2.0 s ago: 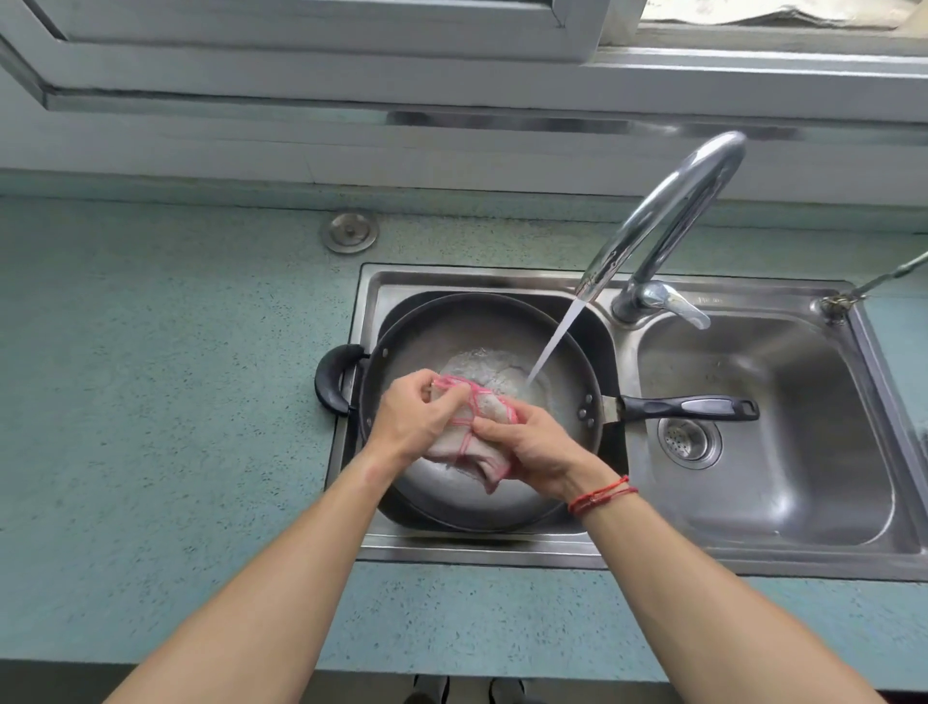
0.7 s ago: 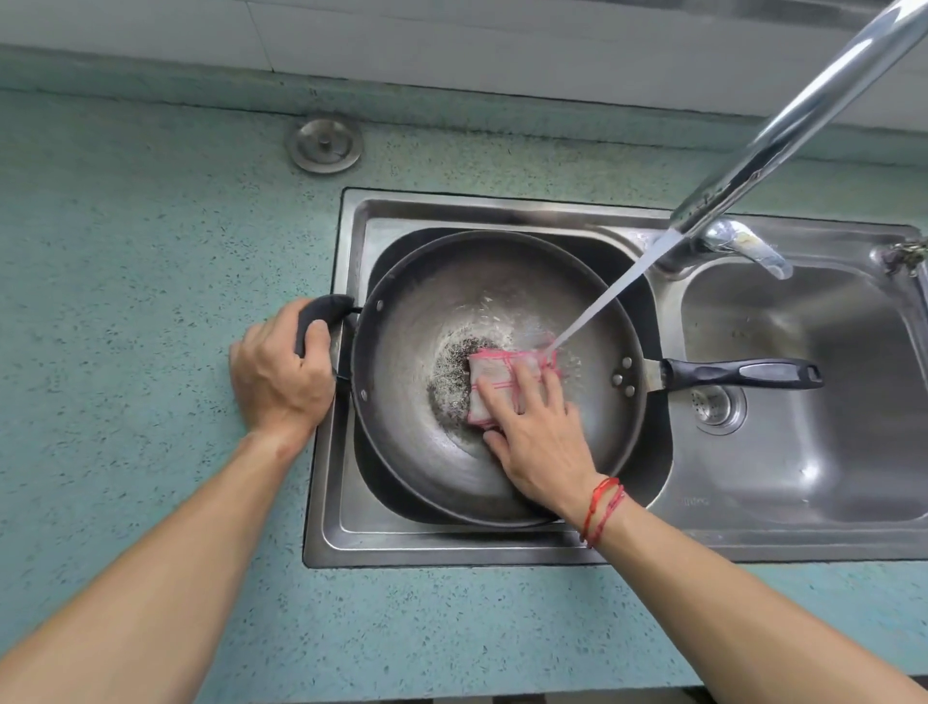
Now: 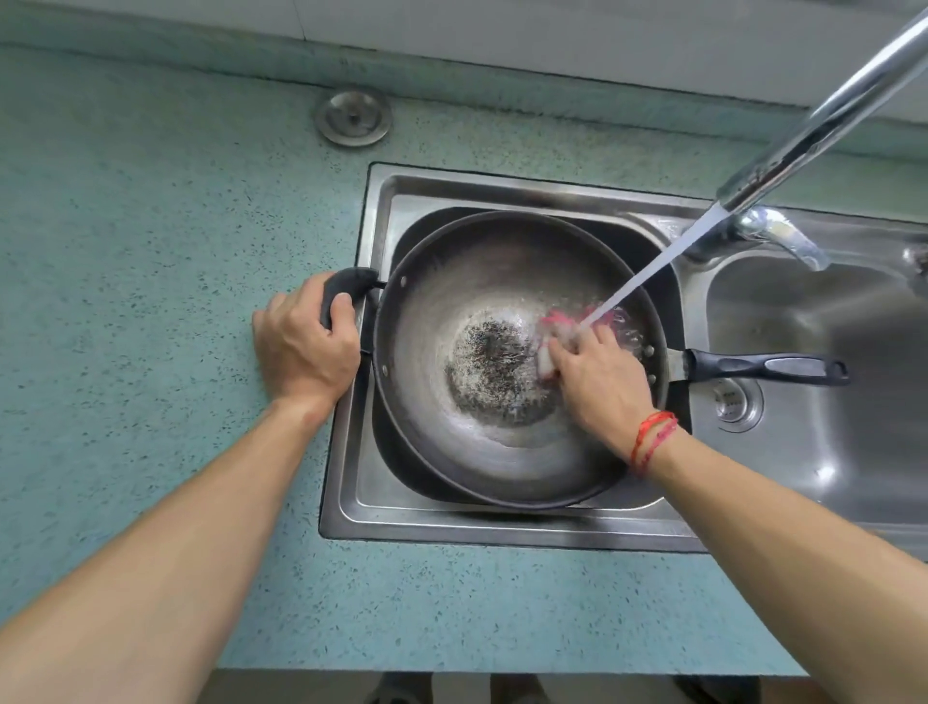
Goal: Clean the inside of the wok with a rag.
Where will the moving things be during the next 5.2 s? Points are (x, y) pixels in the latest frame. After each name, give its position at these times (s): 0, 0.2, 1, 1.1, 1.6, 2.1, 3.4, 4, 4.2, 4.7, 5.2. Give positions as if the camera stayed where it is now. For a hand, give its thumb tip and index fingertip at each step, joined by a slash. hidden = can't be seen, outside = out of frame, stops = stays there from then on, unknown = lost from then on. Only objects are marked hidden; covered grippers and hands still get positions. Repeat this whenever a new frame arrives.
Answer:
white rag with pink trim: (573, 338) (558, 408) (561, 349) (561, 382) (474, 357) (533, 409) (445, 392) (547, 354) (524, 418) (460, 335) (532, 399)
right hand: (576, 375)/(564, 353) (553, 423)/(540, 424) (552, 384)/(549, 341) (550, 416)/(553, 381) (493, 384)/(470, 350) (539, 443)/(526, 417) (449, 419)/(433, 387) (541, 383)/(550, 333) (537, 422)/(540, 411) (464, 365)/(452, 318) (547, 403)/(544, 388)

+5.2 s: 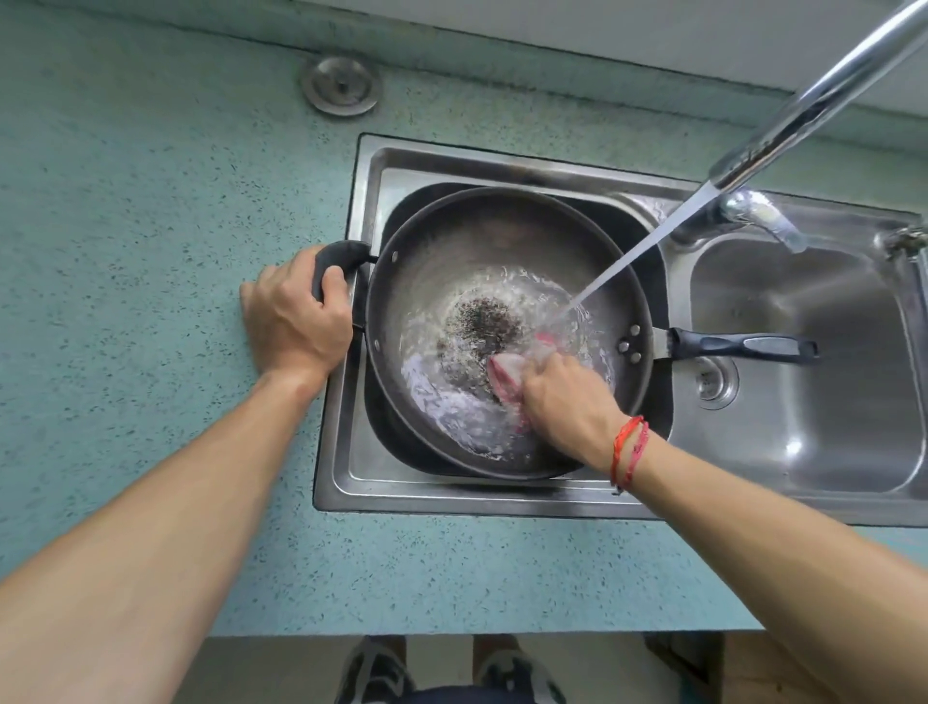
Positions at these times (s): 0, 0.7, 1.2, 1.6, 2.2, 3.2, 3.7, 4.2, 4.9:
white rag with pink trim: (522, 376) (451, 303) (504, 378) (462, 313) (498, 371) (503, 367) (503, 367) (478, 369) (513, 279)
right hand: (536, 379)/(534, 365) (445, 332)/(452, 282) (523, 394)/(529, 382) (471, 336)/(462, 286) (520, 384)/(505, 347) (686, 283)/(754, 227) (666, 286)/(701, 252) (468, 387)/(469, 375) (512, 301)/(518, 295)

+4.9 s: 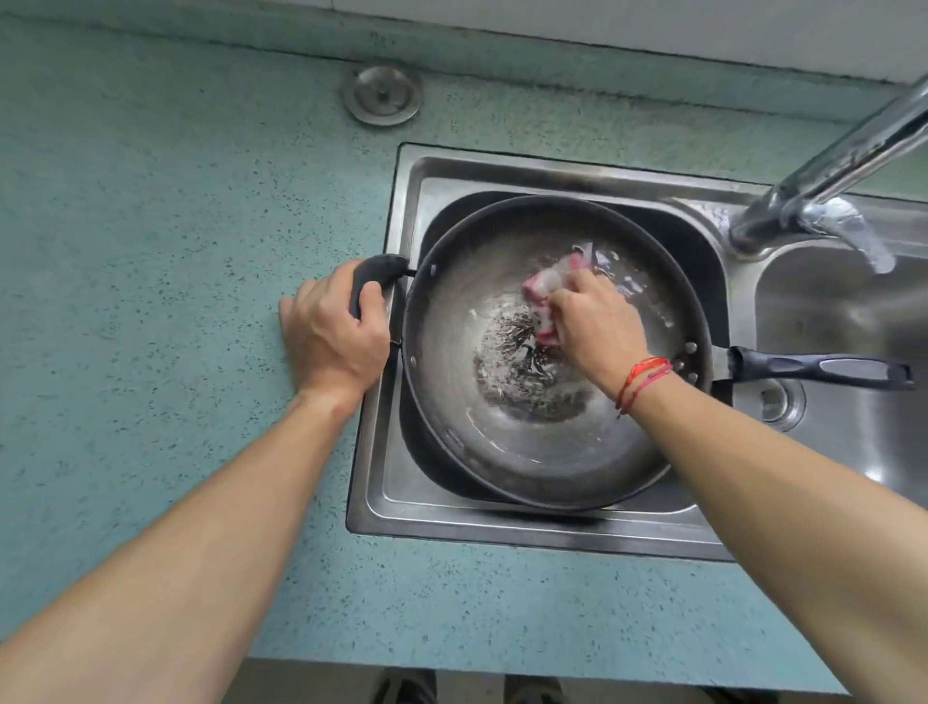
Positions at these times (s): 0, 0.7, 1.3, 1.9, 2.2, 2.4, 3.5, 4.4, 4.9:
white rag with pink trim: (555, 292) (470, 413) (573, 299) (478, 398) (495, 306) (539, 324) (575, 428) (551, 268) (570, 440)
right hand: (553, 315)/(560, 308) (479, 413)/(478, 419) (572, 314)/(562, 299) (485, 388)/(498, 398) (508, 302)/(512, 314) (556, 323)/(558, 331) (584, 423)/(583, 431) (547, 290)/(552, 263) (578, 436)/(565, 433)

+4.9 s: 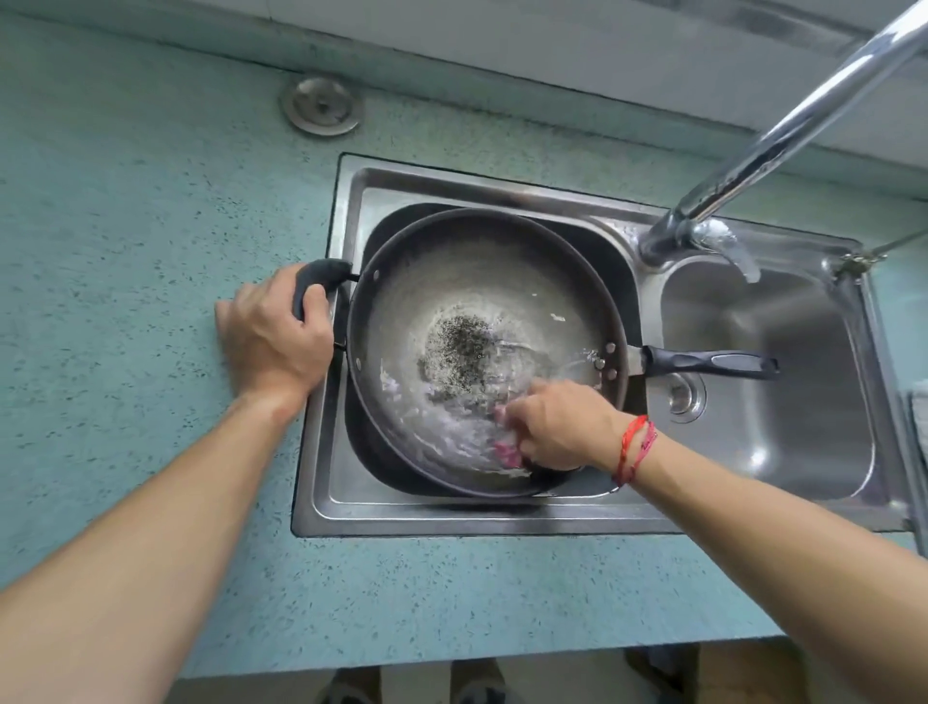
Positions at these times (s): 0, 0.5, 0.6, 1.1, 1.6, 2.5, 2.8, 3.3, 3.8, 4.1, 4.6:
white rag with pink trim: (510, 434) (388, 303) (410, 274) (560, 321) (459, 446) (395, 438) (516, 479) (506, 452) (381, 384) (397, 423) (564, 414)
right hand: (517, 430)/(506, 429) (386, 326)/(386, 315) (410, 293)/(408, 282) (528, 353)/(559, 342) (450, 455)/(463, 450) (375, 428)/(389, 435) (511, 474)/(511, 479) (509, 447)/(500, 445) (359, 371)/(372, 364) (373, 416)/(386, 419) (565, 416)/(570, 412)

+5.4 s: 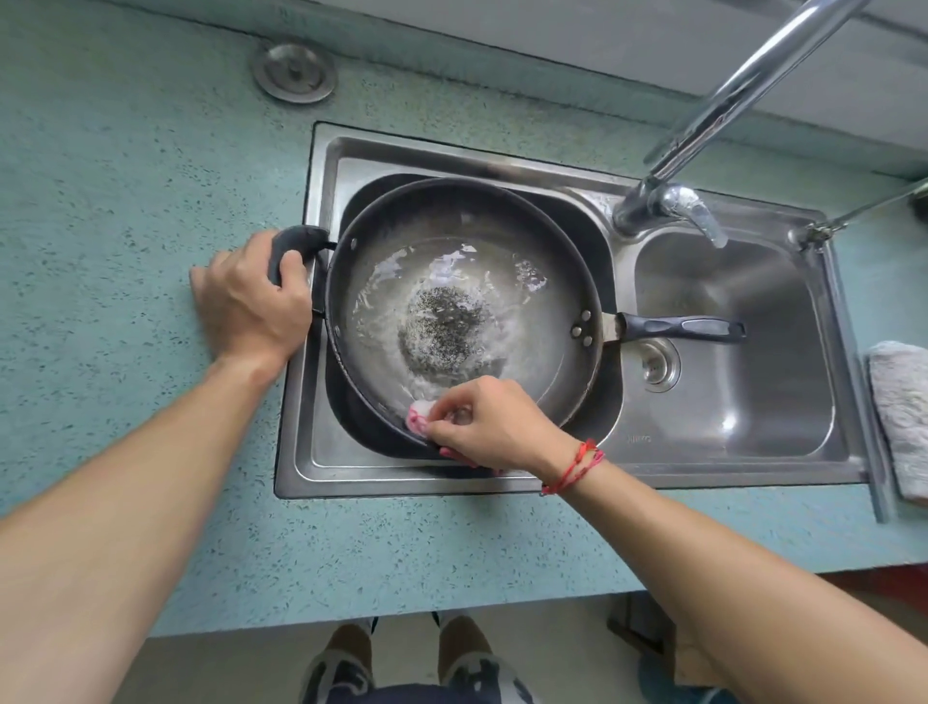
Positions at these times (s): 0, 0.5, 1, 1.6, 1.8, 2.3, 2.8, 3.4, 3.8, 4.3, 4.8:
white rag with pink trim: (432, 424) (541, 381) (550, 294) (492, 401) (542, 356) (538, 255) (536, 252) (397, 198) (347, 312) (424, 413) (345, 292)
right hand: (416, 422)/(431, 429) (553, 382)/(545, 392) (561, 284)/(569, 294) (504, 400)/(507, 392) (538, 357)/(547, 354) (548, 260)/(555, 261) (553, 257)/(559, 258) (413, 216)/(406, 177) (358, 332)/(353, 326) (418, 417)/(442, 413) (337, 306)/(344, 296)

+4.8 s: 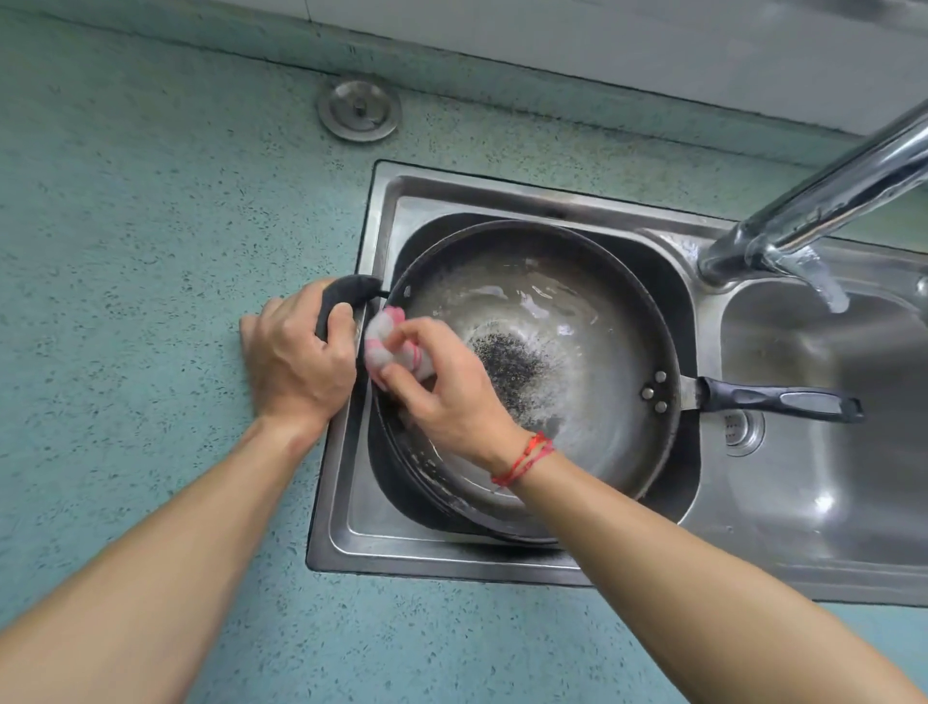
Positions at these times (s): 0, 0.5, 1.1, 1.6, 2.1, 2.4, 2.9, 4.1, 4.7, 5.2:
white rag with pink trim: (394, 348) (489, 216) (659, 349) (622, 478) (428, 448) (407, 321) (557, 285) (435, 323) (584, 384) (455, 435)
right hand: (385, 363)/(393, 353) (478, 230)/(493, 225) (660, 335)/(656, 343) (604, 475)/(613, 464) (428, 472)/(427, 453) (422, 352)/(410, 334) (565, 291)/(574, 296) (445, 337)/(444, 336) (601, 412)/(590, 417) (483, 451)/(456, 452)

